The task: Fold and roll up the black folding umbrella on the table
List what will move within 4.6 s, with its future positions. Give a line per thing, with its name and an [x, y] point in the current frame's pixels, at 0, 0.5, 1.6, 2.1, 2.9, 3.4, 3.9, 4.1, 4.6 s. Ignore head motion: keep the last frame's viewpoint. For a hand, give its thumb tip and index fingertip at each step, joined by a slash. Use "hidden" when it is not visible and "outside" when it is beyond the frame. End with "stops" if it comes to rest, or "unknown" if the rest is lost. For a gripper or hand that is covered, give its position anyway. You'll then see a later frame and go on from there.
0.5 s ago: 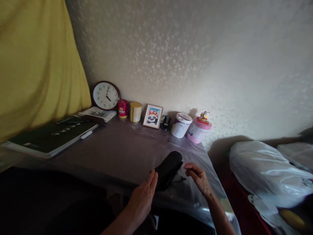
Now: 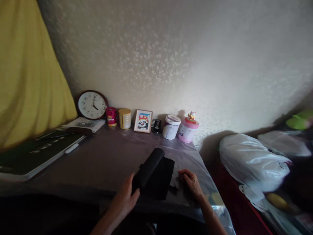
black folding umbrella: [152, 174] [150, 171] [164, 170] [163, 166] [158, 167] [165, 174] [167, 177] [168, 179] [166, 180]
left hand: [137, 185]/[137, 171] [127, 187]/[133, 166] [145, 184]/[147, 167] [144, 187]/[141, 191] [143, 191]/[149, 173] [145, 197]/[145, 172] [141, 200]/[147, 176] [143, 198]/[150, 178] [149, 201]/[151, 183]

